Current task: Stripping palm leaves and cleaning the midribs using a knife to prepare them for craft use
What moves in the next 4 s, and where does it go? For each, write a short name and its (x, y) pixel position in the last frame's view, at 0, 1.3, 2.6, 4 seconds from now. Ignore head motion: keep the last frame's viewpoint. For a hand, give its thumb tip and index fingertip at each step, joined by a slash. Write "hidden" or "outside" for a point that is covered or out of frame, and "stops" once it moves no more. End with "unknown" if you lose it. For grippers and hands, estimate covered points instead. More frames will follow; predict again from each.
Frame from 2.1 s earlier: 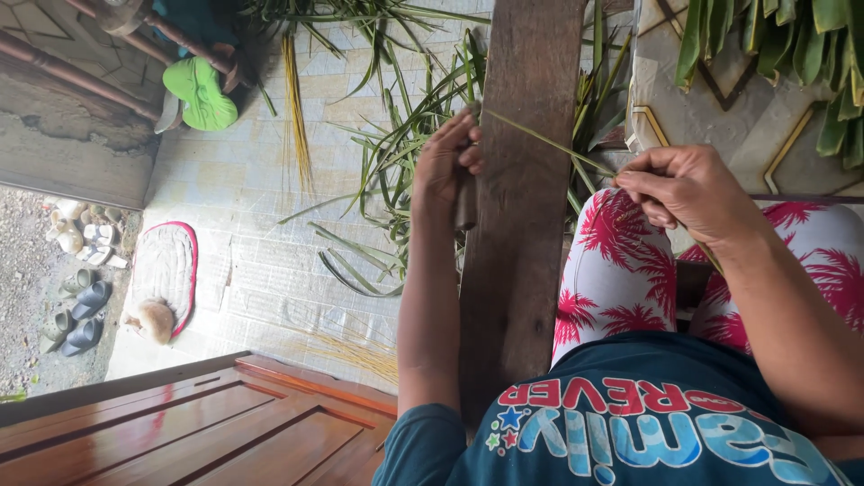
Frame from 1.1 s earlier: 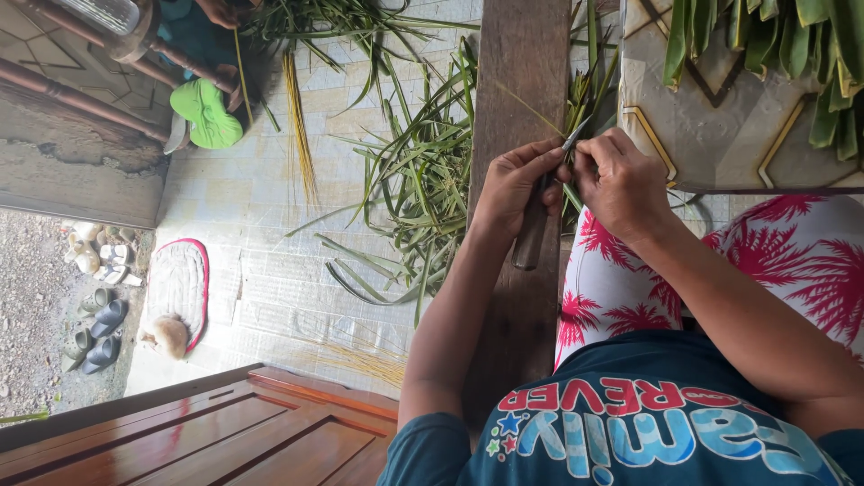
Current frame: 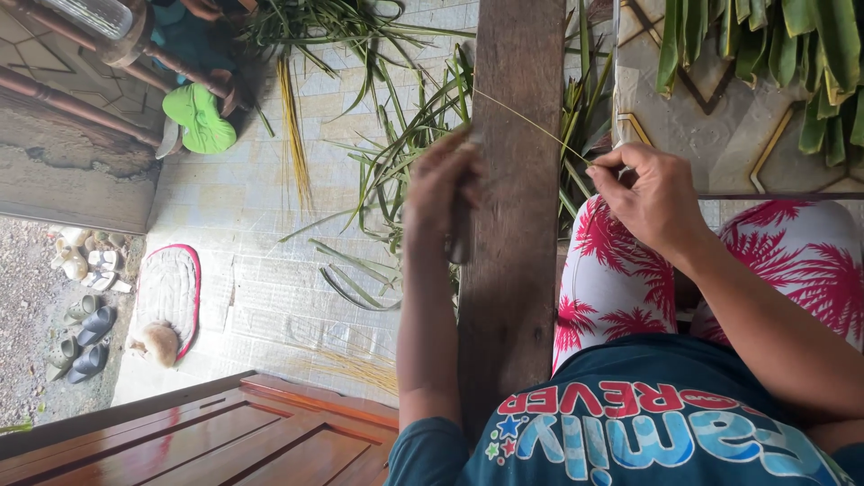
small knife with wooden handle: (462, 209) (456, 210) (446, 193) (439, 195)
thin palm leaf midrib: (587, 162) (596, 182) (594, 196) (594, 181)
left hand: (468, 150)/(469, 132) (464, 148)/(471, 123) (445, 133)/(449, 115) (446, 129)/(454, 111)
right hand: (595, 167)/(596, 167) (600, 192)/(597, 194) (597, 196)/(594, 202) (598, 182)/(594, 192)

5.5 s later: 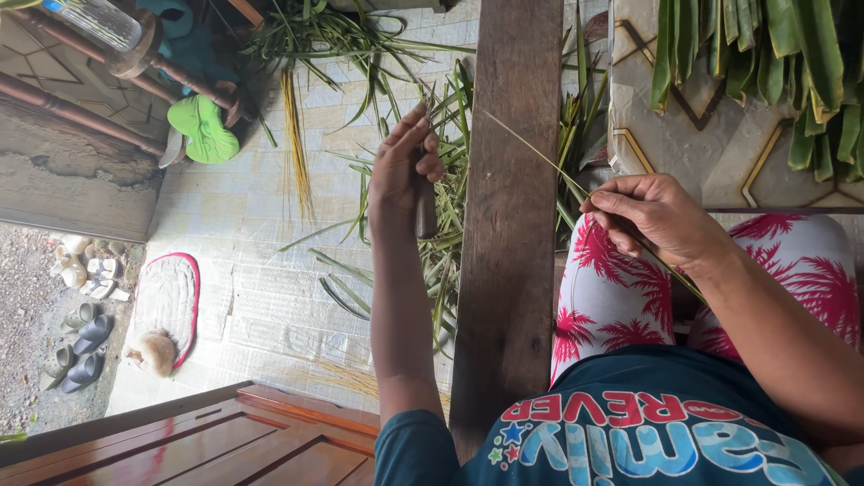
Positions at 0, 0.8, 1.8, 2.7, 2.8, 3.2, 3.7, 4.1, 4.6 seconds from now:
small knife with wooden handle: (425, 182) (498, 217) (536, 224) (504, 214) (497, 209) (465, 197) (529, 228) (522, 227) (520, 228)
thin palm leaf midrib: (591, 198) (593, 202) (583, 167) (581, 188) (585, 190) (606, 195) (577, 175) (573, 180) (572, 180)
left hand: (428, 128)/(436, 110) (519, 176)/(526, 163) (561, 187)/(568, 168) (519, 169)/(524, 158) (509, 167)/(514, 155) (461, 154)/(460, 139) (553, 191)/(563, 165) (547, 187)/(554, 173) (546, 187)/(554, 173)
right hand: (592, 199)/(587, 212) (600, 223)/(585, 213) (586, 177)/(588, 171) (579, 190)/(581, 187) (585, 195)/(587, 192) (610, 200)/(608, 196) (583, 179)/(575, 188) stops

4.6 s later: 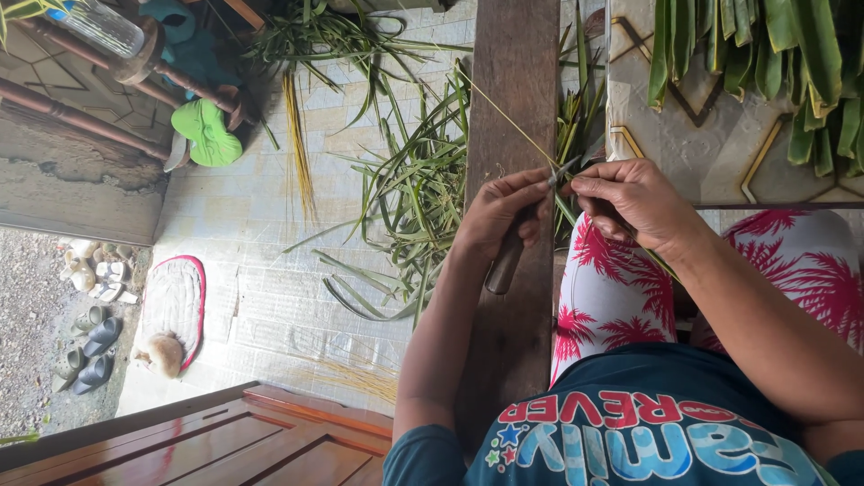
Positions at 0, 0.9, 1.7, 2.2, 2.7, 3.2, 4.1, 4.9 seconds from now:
small knife with wooden handle: (518, 227) (495, 215) (511, 228) (503, 220) (493, 219) (531, 225) (542, 228) (498, 214)
thin palm leaf midrib: (570, 178) (583, 203) (577, 172) (576, 187) (598, 179) (581, 175) (590, 166) (599, 187)
left hand: (543, 185)/(552, 171) (508, 169)/(515, 152) (535, 184)/(543, 160) (522, 175)/(528, 158) (495, 167)/(497, 149) (552, 183)/(559, 169) (557, 186)/(566, 162) (507, 169)/(513, 153)
right hand: (575, 181)/(571, 190) (587, 212)/(586, 223) (587, 183)/(580, 192) (589, 198)/(581, 205) (608, 187)/(599, 184) (582, 181)/(580, 173) (597, 174)/(596, 163) (601, 195)/(601, 181)

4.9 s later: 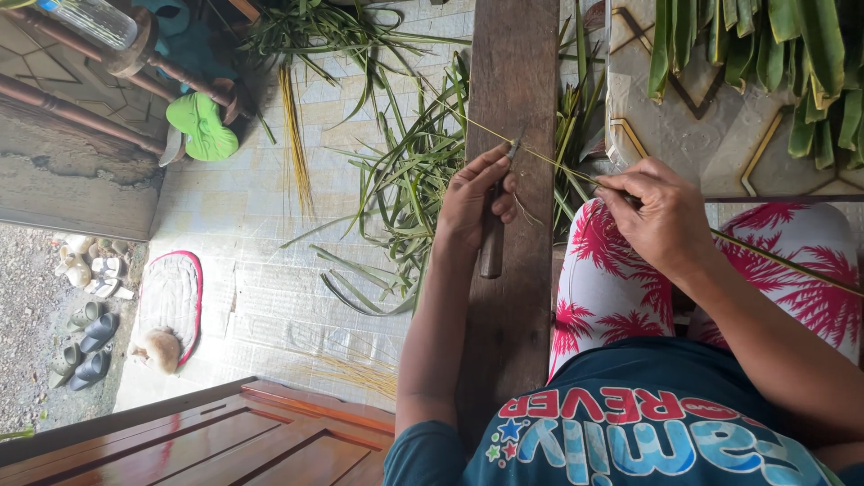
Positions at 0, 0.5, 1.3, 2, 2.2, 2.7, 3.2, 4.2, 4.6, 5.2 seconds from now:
small knife with wooden handle: (495, 209) (491, 219) (508, 216) (516, 222) (537, 222) (505, 216) (439, 196) (508, 221) (535, 221) (512, 218)
thin palm leaf midrib: (597, 182) (609, 168) (581, 180) (599, 163) (584, 164) (586, 174) (625, 183) (603, 176) (574, 166) (575, 185)
left hand: (505, 165)/(511, 148) (502, 169)/(505, 144) (523, 169)/(532, 154) (530, 176)/(540, 148) (554, 182)/(562, 158) (516, 168)/(522, 152) (422, 155)/(421, 140) (516, 174)/(521, 151) (551, 185)/(558, 164) (525, 177)/(531, 162)
right hand: (600, 191)/(599, 177) (613, 181)/(615, 164) (586, 184)/(580, 176) (607, 173)/(606, 153) (593, 170)/(587, 156) (595, 177)/(587, 166) (639, 193)/(636, 174) (605, 186)/(607, 175) (574, 172)/(579, 167) (580, 190)/(580, 186)

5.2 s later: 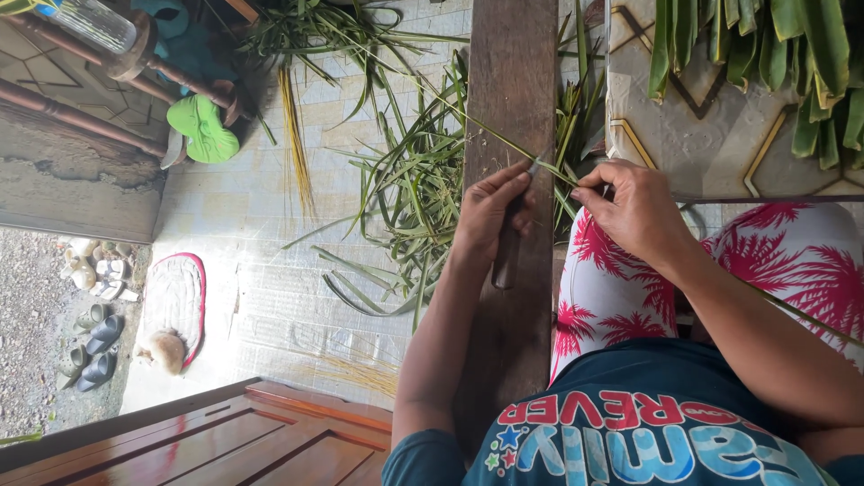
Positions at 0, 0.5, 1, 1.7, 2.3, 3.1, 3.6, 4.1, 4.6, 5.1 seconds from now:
small knife with wooden handle: (513, 220) (489, 213) (468, 209) (527, 226) (502, 219) (510, 232) (509, 223) (476, 212) (529, 232) (506, 224)
thin palm leaf midrib: (576, 186) (593, 202) (613, 191) (567, 175) (579, 190) (587, 174) (576, 186) (597, 208) (578, 173) (584, 186)
left hand: (526, 178)/(532, 162) (493, 170)/(496, 148) (466, 170)/(463, 145) (542, 185)/(549, 168) (510, 175)/(515, 161) (526, 185)/(532, 161) (523, 179)/(531, 163) (473, 168)/(476, 149) (546, 189)/(555, 169) (520, 177)/(526, 163)
right hand: (581, 191)/(581, 187) (597, 212)/(602, 205) (613, 203)/(614, 197) (569, 178)/(574, 174) (583, 193)/(586, 192) (585, 184)/(590, 177) (581, 189)/(584, 186) (606, 215)/(609, 210) (586, 181)/(591, 176) (593, 187)/(595, 187)

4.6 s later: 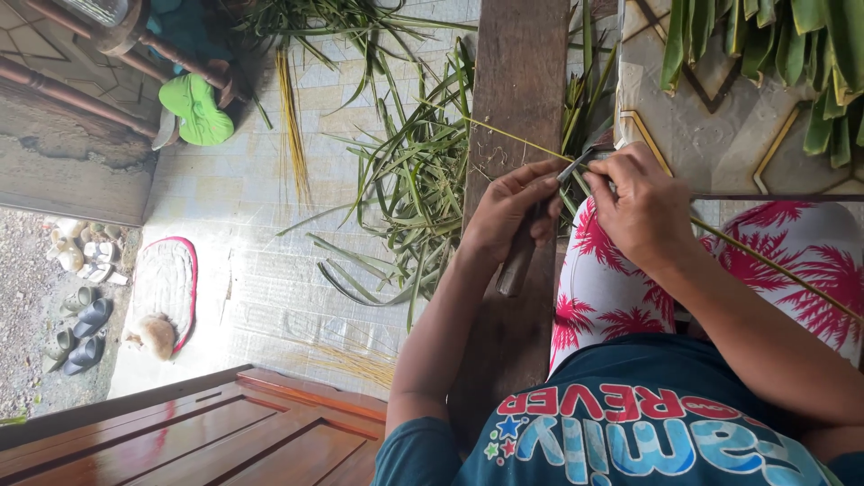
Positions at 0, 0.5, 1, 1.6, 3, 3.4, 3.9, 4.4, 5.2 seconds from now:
small knife with wooden handle: (532, 224) (509, 216) (474, 200) (530, 222) (524, 224) (507, 221) (486, 209) (512, 229) (508, 224)
thin palm leaf midrib: (583, 166) (589, 179) (623, 194) (569, 166) (548, 159) (553, 170) (571, 181) (566, 160) (541, 156)
left hand: (551, 181)/(561, 161) (525, 169)/(531, 154) (468, 157)/(469, 136) (555, 183)/(564, 173) (549, 186)/(559, 176) (527, 176)/(534, 165) (496, 164)/(500, 150) (533, 183)/(543, 156) (529, 177)/(535, 167)
right hand: (591, 174)/(597, 169) (598, 180)/(600, 181) (628, 197)/(638, 194) (582, 178)/(587, 176) (574, 180)/(574, 189) (591, 196)/(587, 201) (643, 220)/(632, 222) (631, 200)/(624, 213) (603, 199)/(592, 207)

